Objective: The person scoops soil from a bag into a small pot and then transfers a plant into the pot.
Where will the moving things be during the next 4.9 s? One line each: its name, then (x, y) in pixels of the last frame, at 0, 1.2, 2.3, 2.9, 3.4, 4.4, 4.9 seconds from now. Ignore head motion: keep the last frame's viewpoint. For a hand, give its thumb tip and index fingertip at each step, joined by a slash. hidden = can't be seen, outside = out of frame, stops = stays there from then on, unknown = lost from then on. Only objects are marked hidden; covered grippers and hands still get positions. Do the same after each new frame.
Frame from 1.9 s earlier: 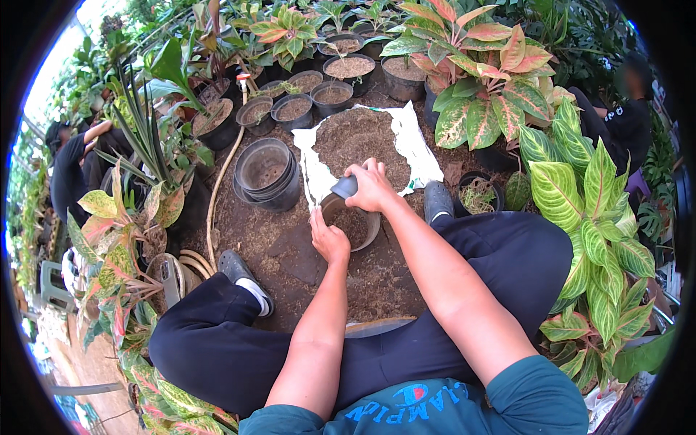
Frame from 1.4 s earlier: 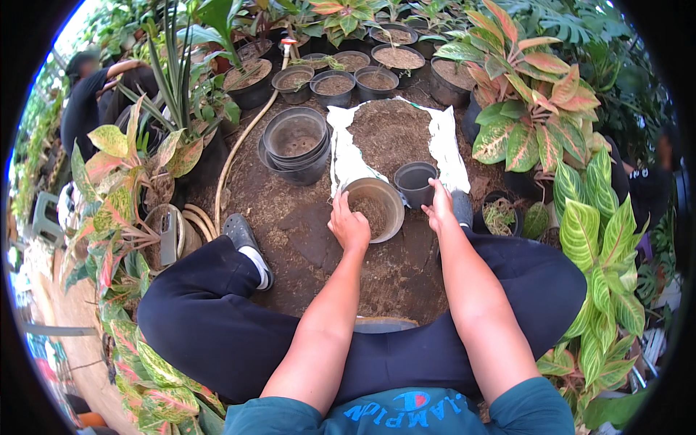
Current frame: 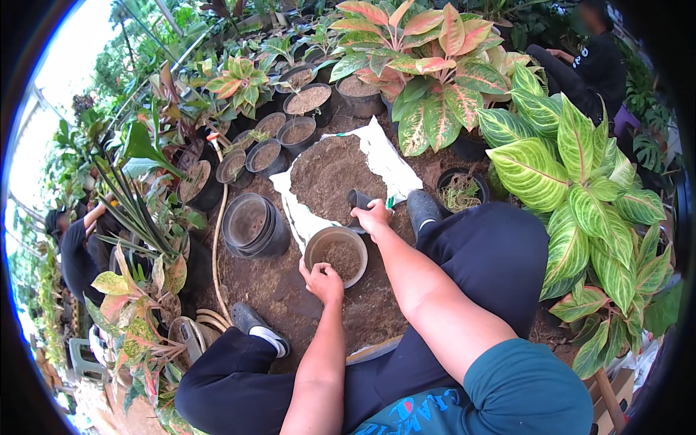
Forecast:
small black plastic pot: (361, 203) (341, 224) (342, 214) (334, 215) (331, 219) (328, 228) (340, 232)
left hand: (328, 268)/(329, 268) (322, 264)/(302, 252) stops
right hand: (353, 214)/(370, 207) (338, 230)/(342, 204) (347, 226)/(354, 205) (341, 234)/(352, 215) (343, 238)/(346, 216) (340, 243)/(338, 219) (340, 241)/(347, 215)

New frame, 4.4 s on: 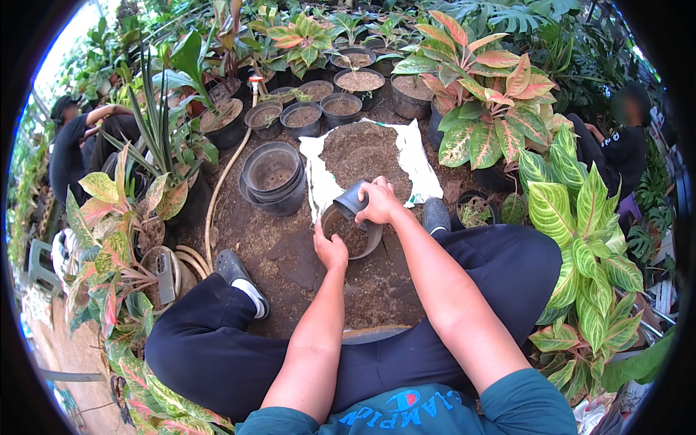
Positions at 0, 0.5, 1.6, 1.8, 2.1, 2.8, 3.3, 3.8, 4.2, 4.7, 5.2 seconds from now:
small black plastic pot: (353, 201) (363, 209) (393, 182) (402, 182) (400, 177) (385, 186) (380, 185) (381, 181) (366, 183) (366, 190) (355, 193)
left hand: (334, 237)/(317, 216) (334, 238)/(317, 217) (325, 222)/(319, 211) (333, 222)/(326, 213) (332, 221)/(326, 212) (326, 224)/(326, 214) (320, 225)/(320, 217) (311, 232)/(311, 223) (311, 232)/(309, 223) (318, 230)/(314, 223) (318, 232)/(316, 221)
right hand: (360, 220)/(366, 196) (360, 218)/(374, 196) (384, 192)/(405, 180) (393, 192)/(413, 180) (390, 187)/(411, 175) (375, 200)/(394, 182) (380, 188)/(394, 188) (393, 180)/(393, 186) (382, 180)/(382, 185) (376, 201)/(376, 173) (362, 210)/(352, 175)

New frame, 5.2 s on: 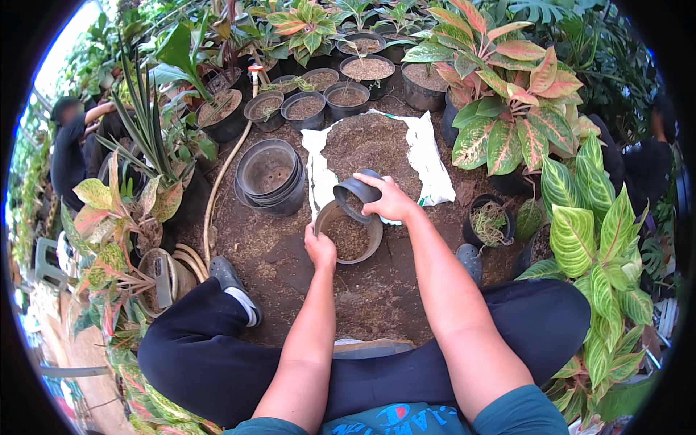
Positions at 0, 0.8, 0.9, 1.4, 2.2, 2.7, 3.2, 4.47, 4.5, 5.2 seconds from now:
left hand: (319, 234)/(317, 222) (317, 235)/(317, 222) (318, 235)/(317, 222) (318, 234)/(318, 221) (318, 233)/(319, 222) (328, 230)/(321, 226) (344, 236)/(317, 210) stops

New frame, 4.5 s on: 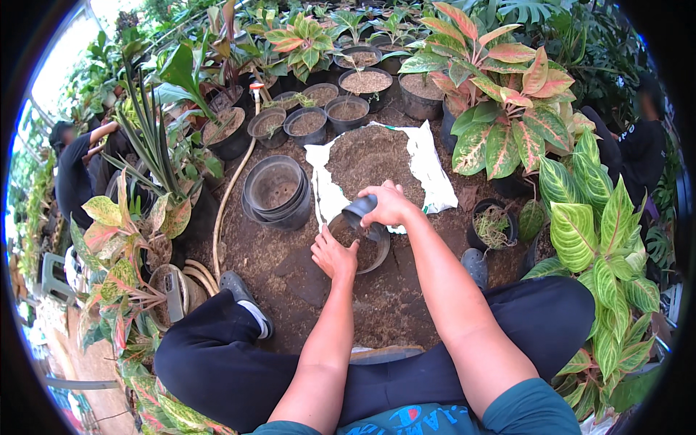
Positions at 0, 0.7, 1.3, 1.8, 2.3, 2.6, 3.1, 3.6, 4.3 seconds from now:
small black plastic pot: (362, 214) (357, 216) (352, 213) (354, 215) (402, 200) (403, 202) (393, 203) (387, 202) (369, 207)
left hand: (355, 244)/(323, 226) (354, 244)/(323, 227) (354, 246)/(324, 227) (346, 245)/(323, 229) (340, 245)/(321, 228) stops
right hand: (367, 228)/(362, 196) (364, 230)/(359, 198) (357, 233)/(354, 200) (351, 225)/(355, 198) (410, 196)/(424, 202) (392, 213)/(413, 198) (384, 216)/(404, 201) (390, 205)/(403, 207) (364, 220)/(372, 189)

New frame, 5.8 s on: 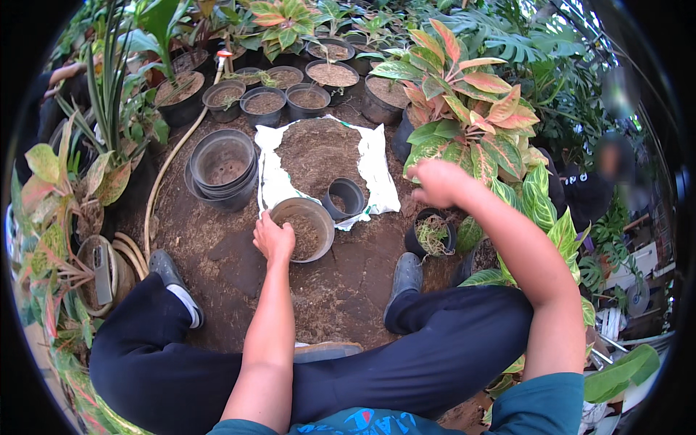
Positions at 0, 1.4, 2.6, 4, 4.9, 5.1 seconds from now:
small green seedling with roots: hidden hidden hidden (338, 212) (291, 227) (289, 225)
left hand: (285, 225)/(266, 210) (414, 262)/(414, 255) (400, 257)/(403, 253) (310, 196)/(317, 186) (306, 219)/(305, 212) (288, 222)/(289, 219)
right hand: (417, 194)/(414, 177) (436, 260)/(435, 251) (440, 242)/(436, 241) (373, 266)/(350, 246) (348, 236)/(322, 218) (362, 242)/(346, 232)

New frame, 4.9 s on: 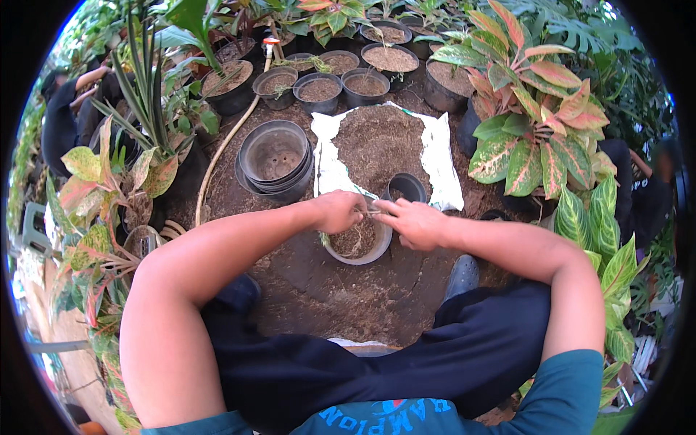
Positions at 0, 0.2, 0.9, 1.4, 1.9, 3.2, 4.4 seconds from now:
small black plastic pot: (405, 191) (405, 191) (405, 191) (405, 191) (405, 191) (405, 191) (386, 179)
small green seedling with roots: (346, 225) (344, 222) (320, 223) (323, 223) (326, 226) (341, 230) (339, 230)
left hand: (362, 217)/(362, 209) (343, 219)/(345, 215) (330, 246)/(347, 233) (336, 251)/(354, 235) (338, 253)/(356, 232) (321, 236)/(328, 230) (337, 217)/(363, 188)
right hand: (405, 237)/(380, 216) (420, 243)/(404, 230) (419, 259)/(411, 255) (413, 255)/(406, 251) (410, 257)/(407, 250) (426, 240)/(424, 237) (392, 203)/(401, 186)

